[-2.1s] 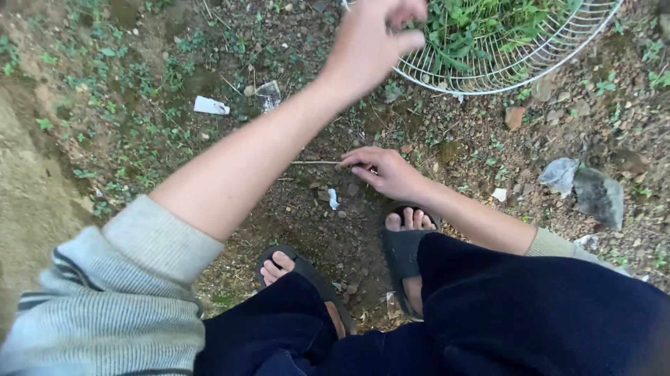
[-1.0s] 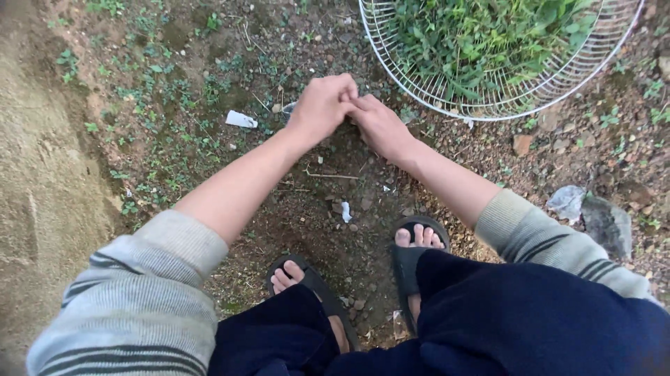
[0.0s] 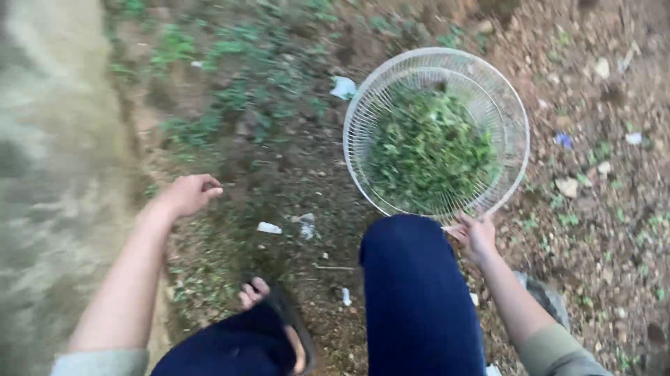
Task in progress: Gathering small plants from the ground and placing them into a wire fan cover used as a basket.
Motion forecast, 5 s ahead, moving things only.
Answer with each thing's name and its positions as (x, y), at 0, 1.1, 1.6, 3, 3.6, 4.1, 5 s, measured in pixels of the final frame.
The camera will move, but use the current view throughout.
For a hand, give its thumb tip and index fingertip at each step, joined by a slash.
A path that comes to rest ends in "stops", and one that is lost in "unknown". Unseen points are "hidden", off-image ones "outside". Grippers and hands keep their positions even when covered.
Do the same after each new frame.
white wire fan cover filled with greens: (435, 138) (405, 195) (450, 158) (441, 151) stops
left hand: (222, 196)/(220, 190) (218, 243)/(220, 241) (223, 282)/(225, 274) (240, 227)/(250, 221) (335, 153)/(340, 153) (384, 201)/(391, 197) (351, 266)/(349, 261)
right hand: (459, 219)/(466, 213) (479, 282)/(474, 268) (470, 242)/(469, 233) (349, 226)/(335, 218) (481, 164)/(476, 156) (415, 224)/(408, 212) (403, 257)/(392, 245)

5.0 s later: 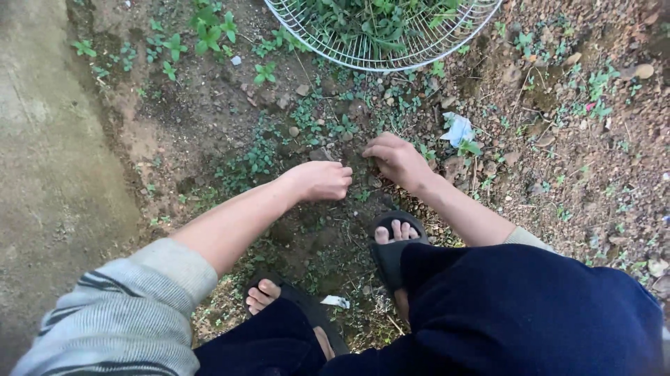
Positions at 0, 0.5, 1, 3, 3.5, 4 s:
left hand: (334, 191)/(330, 187) (338, 170)/(337, 168) (362, 11)/outside unknown
right hand: (381, 162)/(365, 155) (359, 108)/(342, 99) (354, 143)/(343, 133) (281, 62)/(256, 32) (288, 74)/(281, 71) (418, 18)/outside

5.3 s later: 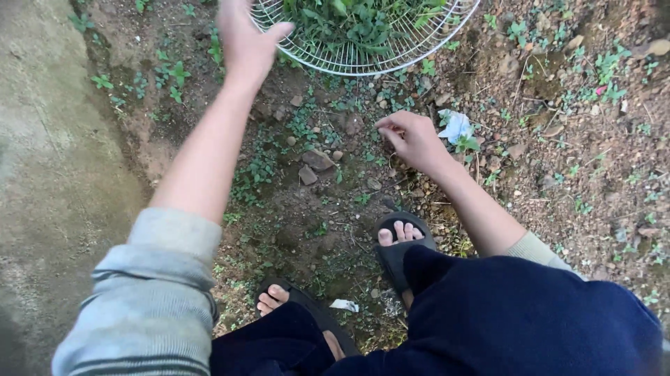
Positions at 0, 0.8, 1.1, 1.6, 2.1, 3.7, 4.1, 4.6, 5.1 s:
left hand: (288, 20)/outside (271, 48)/(273, 54) outside/(257, 9) (266, 171)/(259, 144) (247, 170)/(255, 168) unknown
right hand: (380, 131)/(377, 126) (386, 65)/(384, 65) (387, 63)/(383, 61) (340, 147)/(331, 141) (360, 145)/(354, 139) (440, 49)/(437, 42) (422, 66)/(420, 60) (402, 77)/(392, 75) (360, 88)/(349, 73)

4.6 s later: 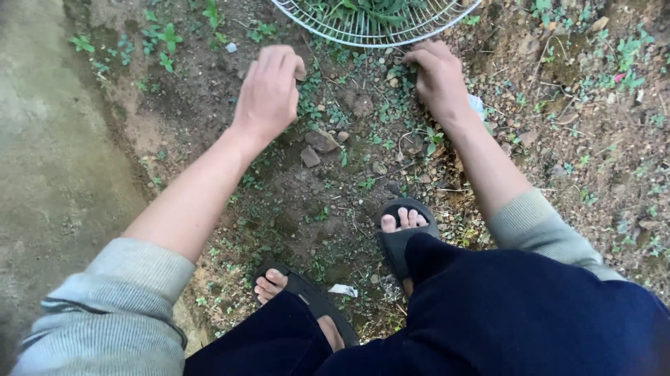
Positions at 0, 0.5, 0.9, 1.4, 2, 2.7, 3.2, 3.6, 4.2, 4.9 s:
left hand: (289, 80)/(295, 69) (295, 113)/(293, 89) (287, 106)/(297, 93) (290, 103)/(294, 104) (294, 100)/(300, 99) (303, 111)/(315, 110) (291, 106)/(301, 105) (305, 59)/(310, 66) unknown
right hand: (417, 59)/(407, 56) (372, 68)/(361, 50) (363, 78)/(345, 62) (362, 72)/(349, 63) (387, 39)/(388, 15) (352, 118)/(349, 102) (391, 82)/(391, 60) (391, 76)/(393, 63) (392, 72)/(394, 66) (463, 70)/(460, 61)

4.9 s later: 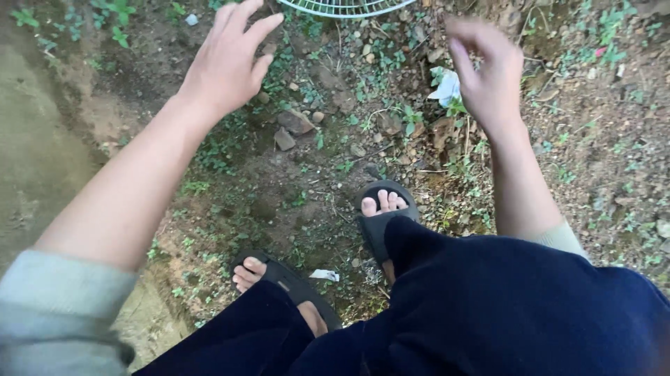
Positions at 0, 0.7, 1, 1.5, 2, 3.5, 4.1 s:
left hand: (267, 57)/(275, 16) (245, 72)/(250, 38) (246, 73)/(251, 42) (313, 134)/(326, 123) (312, 145)/(314, 144) (300, 127)/(297, 111) (252, 96)/(252, 80)
right hand: (454, 44)/(451, 34) (449, 95)/(442, 87) (411, 129)/(404, 111) (418, 110)/(407, 111) (387, 33)/(388, 14) unknown

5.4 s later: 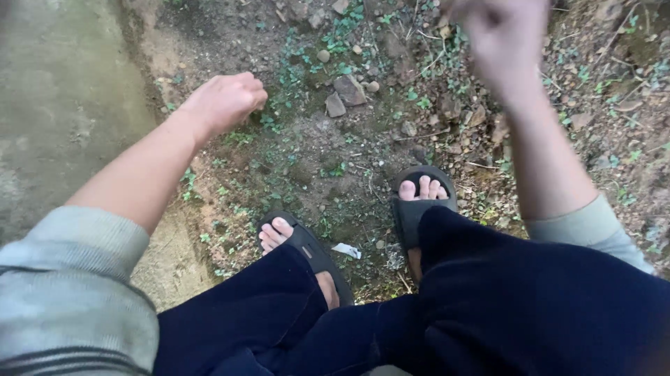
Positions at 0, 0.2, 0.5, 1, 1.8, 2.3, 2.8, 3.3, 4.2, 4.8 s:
left hand: (251, 107)/(257, 106) (252, 93)/(255, 100) (255, 78)/(249, 79) (262, 106)/(260, 104) (290, 61)/(291, 63) (310, 85)/(315, 74) (189, 178)/(185, 151) (189, 167)/(182, 157) (250, 115)/(248, 115) (259, 113)/(255, 100)
right hand: (460, 16)/(456, 23) (459, 23)/outside (404, 105)/(399, 84) (385, 114)/(378, 99) (394, 97)/(384, 90) (397, 72)/(399, 90) unknown

